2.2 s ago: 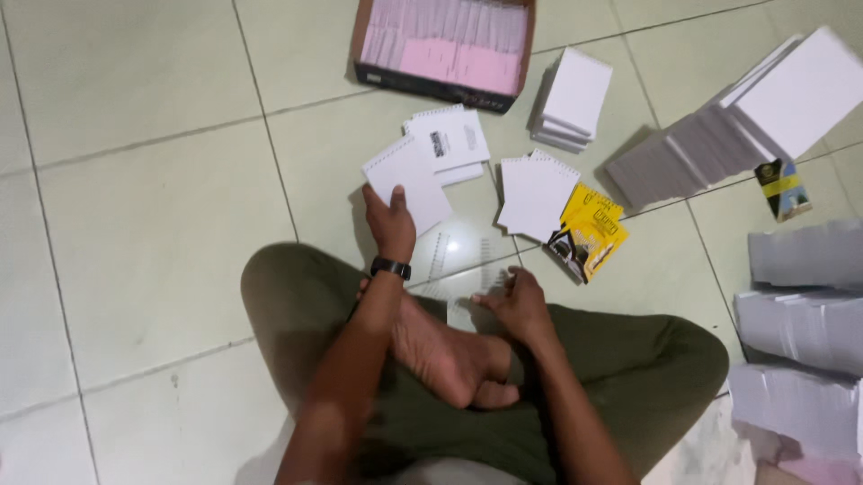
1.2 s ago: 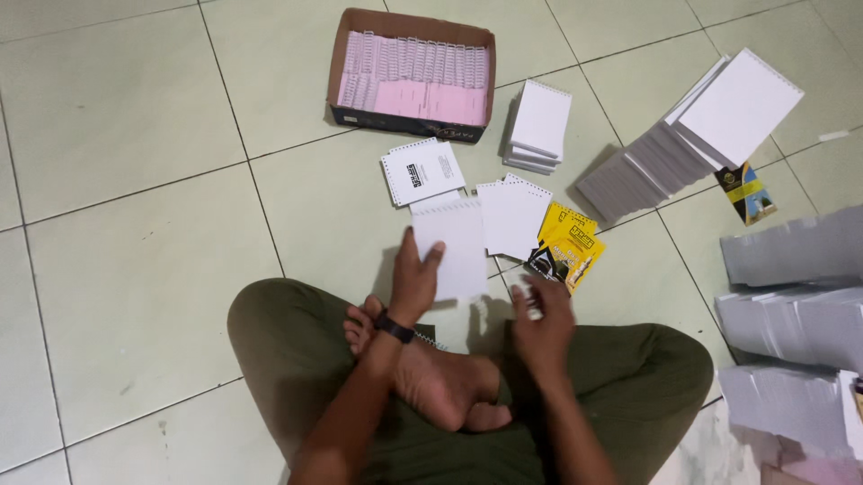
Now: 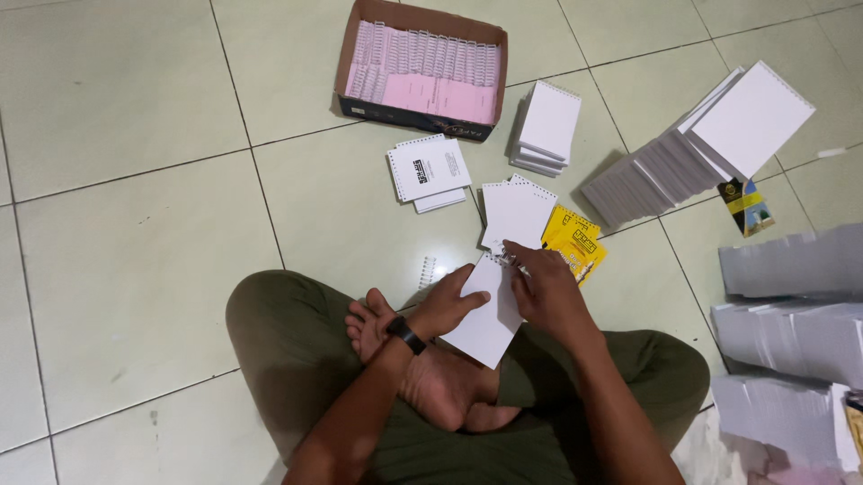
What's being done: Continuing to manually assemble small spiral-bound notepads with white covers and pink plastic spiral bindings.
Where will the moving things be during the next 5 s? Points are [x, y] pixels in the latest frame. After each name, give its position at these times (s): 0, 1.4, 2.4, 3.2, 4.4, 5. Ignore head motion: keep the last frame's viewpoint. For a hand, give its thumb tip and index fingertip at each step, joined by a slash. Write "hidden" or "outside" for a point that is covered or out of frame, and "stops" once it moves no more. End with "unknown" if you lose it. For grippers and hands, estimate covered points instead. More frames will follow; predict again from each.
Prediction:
white punched notepad: [485, 311] [495, 319] [492, 330] [492, 325] stops
white wire binding coil: [511, 263] [519, 274] [530, 302] [512, 270] stops
left hand: [502, 293]/[481, 262] [496, 308]/[498, 294] [498, 310]/[498, 278] [497, 308]/[500, 280] [496, 303]/[493, 281] [494, 302]/[489, 275]
right hand: [518, 277]/[506, 248] [523, 286]/[513, 261] [504, 271]/[502, 275] [504, 275]/[511, 273] [513, 275]/[519, 271] [518, 278]/[524, 276]

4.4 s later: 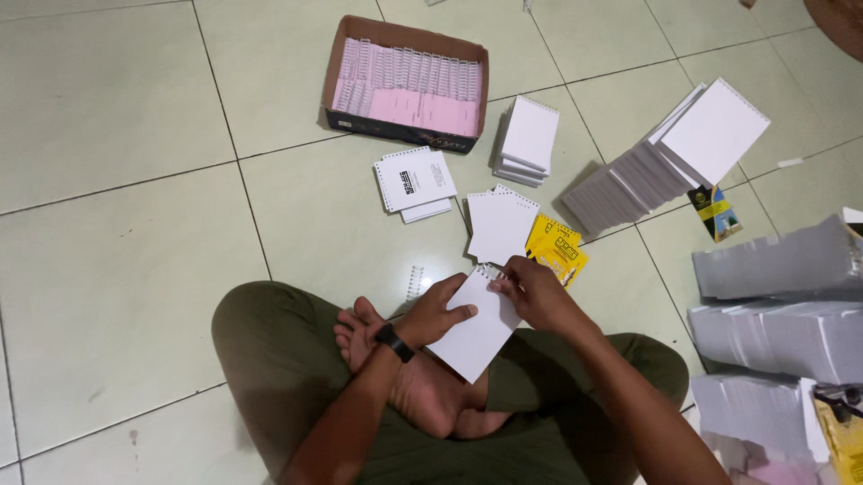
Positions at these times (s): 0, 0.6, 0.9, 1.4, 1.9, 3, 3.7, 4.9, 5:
white punched notepad: [476, 325] [474, 328] [475, 328] [473, 327] [475, 329] [477, 336] stops
white wire binding coil: [495, 273] [495, 278] [501, 277] [499, 277] [501, 277] [504, 283] [498, 282] [518, 310] [519, 309]
left hand: [481, 310]/[479, 289] [480, 309]/[474, 283] [482, 311]/[476, 304] [477, 309]/[469, 304] [480, 312]/[470, 307] [482, 316]/[478, 312] [480, 316]/[480, 310] [486, 327]/[487, 310] [486, 328]/[487, 308]
right hand: [498, 282]/[504, 279] [503, 285]/[508, 284] [509, 292]/[513, 291] [519, 289]/[517, 292] [513, 295]/[525, 294] [506, 297]/[511, 294] [500, 294]/[506, 289] [502, 310]/[506, 301] [501, 307]/[511, 295]

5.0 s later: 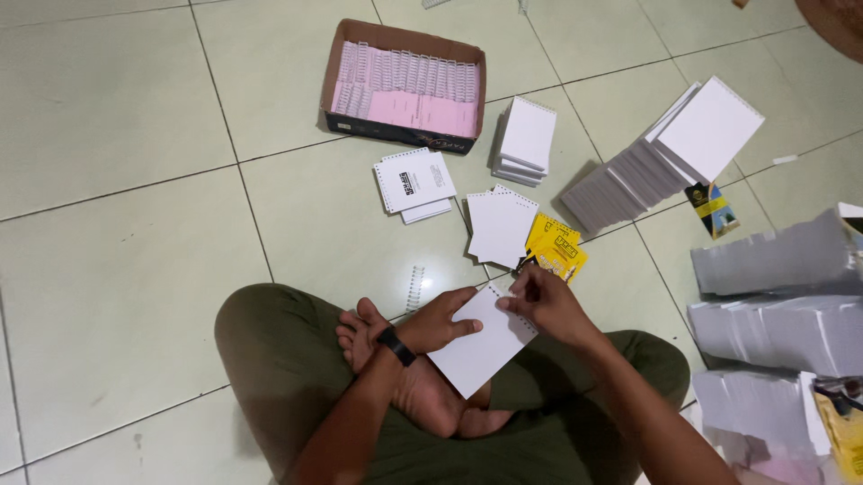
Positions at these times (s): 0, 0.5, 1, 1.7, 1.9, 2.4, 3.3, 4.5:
white punched notepad: [481, 339] [478, 328] [482, 341] [477, 333] [479, 323] [478, 321] [523, 125] [522, 129]
white wire binding coil: [519, 307] [504, 281] [512, 296] [497, 280] [499, 277] [504, 277] [524, 96] [524, 99]
left hand: [487, 326]/[488, 306] [489, 310]/[475, 278] [490, 327]/[482, 291] [482, 318]/[477, 285] [479, 312]/[478, 296] [477, 307]/[474, 291] [465, 265]/[465, 270] [448, 263]/[444, 258]
right hand: [502, 306]/[512, 293] [511, 302]/[514, 299] [506, 301]/[503, 289] [487, 282]/[488, 278] [501, 286]/[504, 280] [509, 292]/[511, 285] [534, 144]/[539, 128] [413, 203]/[406, 159]

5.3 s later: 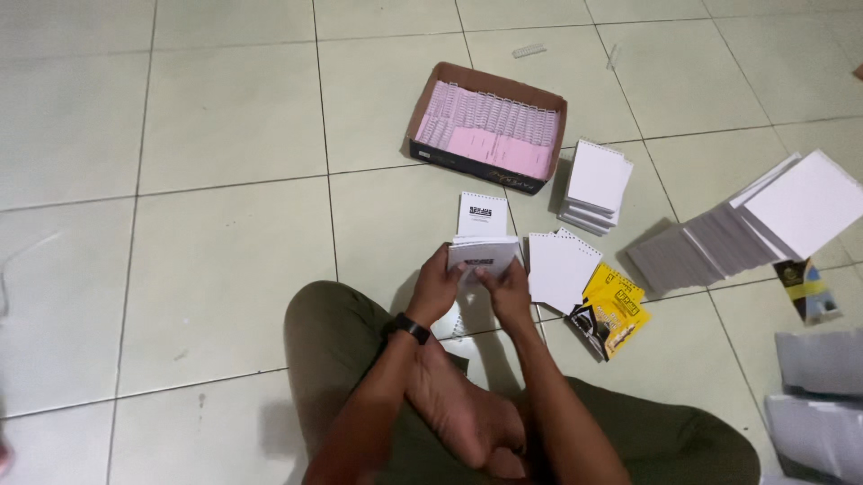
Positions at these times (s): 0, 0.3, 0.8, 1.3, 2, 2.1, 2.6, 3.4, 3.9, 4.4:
page stack with black logo: [483, 256] [452, 263] [456, 260] [457, 257] [489, 279] [502, 284] [502, 276] [505, 287] [495, 318] [486, 307]
yellow printed cover: [610, 315] [610, 315] [610, 315] [610, 315] [610, 315] [610, 315] [616, 309] [573, 274] [496, 275] [490, 268]
left hand: [463, 264]/[463, 253] [435, 263]/[433, 244] [436, 261]/[437, 247] [440, 261]/[436, 240] [485, 278]/[474, 265] [494, 283]/[489, 267] [497, 275]/[488, 260] [504, 282]/[497, 264] [492, 265]/[485, 250] [487, 259]/[480, 250]
right hand: [475, 271]/[484, 255] [459, 272]/[466, 255] [465, 272]/[471, 260] [468, 276]/[488, 242] [493, 299]/[502, 275] [509, 303]/[516, 279] [603, 351]/[603, 318] [584, 313]/[570, 292] [531, 306]/[527, 278] [556, 306]/[547, 288]

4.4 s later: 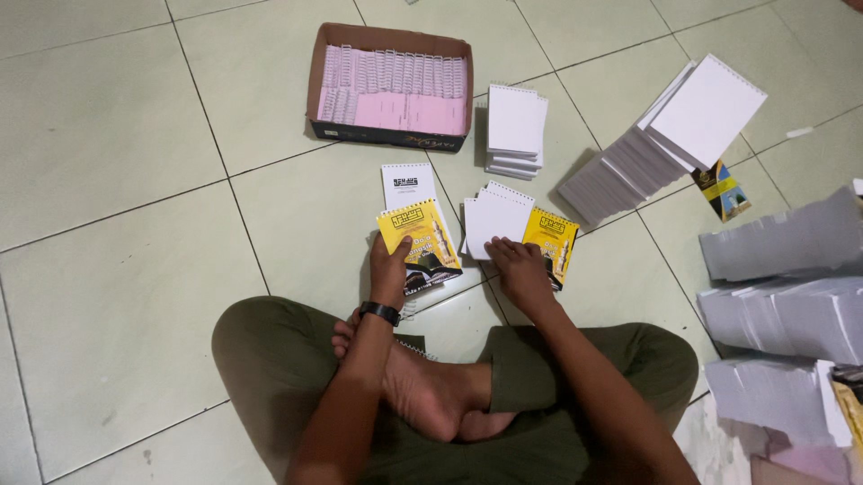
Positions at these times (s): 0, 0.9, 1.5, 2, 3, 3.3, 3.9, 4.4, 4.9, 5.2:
page stack with black logo: [423, 286] [431, 237] [402, 235] [402, 235] [399, 243] [397, 245] [459, 280] [464, 295] [466, 309] [466, 310]
yellow printed cover: [419, 244] [396, 229] hidden hidden hidden hidden hidden hidden hidden hidden
white punched cover sheet: [494, 228] [432, 240] [403, 234] [406, 234] [399, 246] [401, 251] [476, 284] [483, 291] [489, 305] [485, 307]
white wire binding coil: [413, 349] [413, 349] [413, 349] [413, 349] [405, 345] [411, 336] [498, 270] [540, 265] [492, 271] [488, 270]
left hand: [414, 236]/[405, 227] [427, 233]/[408, 213] [391, 239]/[369, 223] [387, 243]/[384, 227] [387, 241]/[380, 231] [386, 241]/[381, 231] [454, 278]/[448, 267] [455, 287]/[457, 280] [463, 300]/[468, 291] [463, 301]/[468, 291]
right hand: [497, 263]/[485, 247] [447, 248]/[453, 222] [414, 246]/[422, 231] [414, 245]/[422, 231] [414, 359]/[408, 340] [421, 349]/[414, 328] [514, 276]/[505, 257] [525, 273]/[538, 263] [499, 280]/[509, 269] [496, 277]/[498, 262]

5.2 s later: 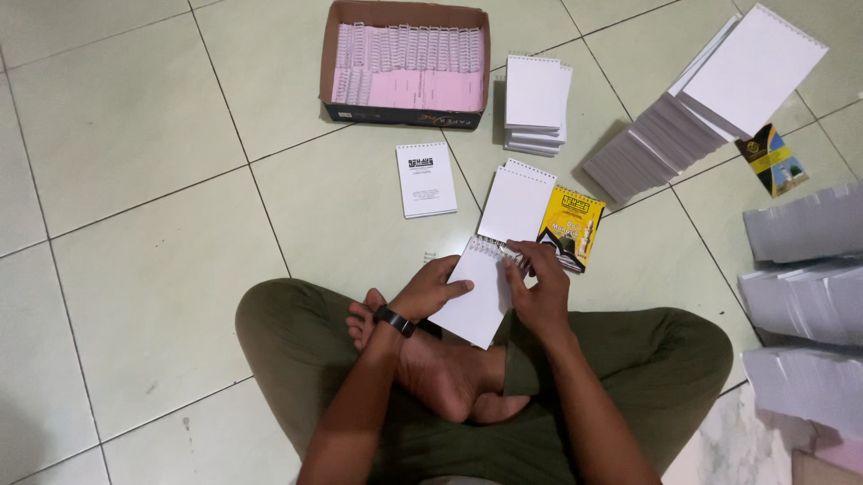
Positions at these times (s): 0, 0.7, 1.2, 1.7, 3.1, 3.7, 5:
page stack with black logo: [476, 292] [479, 300] [481, 306] [480, 302] [480, 324] [477, 320] [479, 308]
white punched cover sheet: [476, 292] [479, 300] [481, 306] [480, 302] [480, 324] [477, 320] [479, 308]
white wire binding coil: [499, 252] [508, 260] [511, 264] [509, 259] [520, 295] [506, 269] [510, 265]
left hand: [473, 284]/[479, 274] [475, 290]/[480, 279] [480, 295]/[489, 278] [477, 291]/[485, 269] [484, 312]/[499, 287] [479, 310]/[486, 286] [479, 295]/[486, 273]
right hand: [507, 259]/[509, 244] [510, 267]/[511, 245] [513, 281]/[512, 261] [518, 270]/[516, 274] [499, 274]/[502, 270] [500, 269]/[503, 269] [512, 275]/[519, 280]

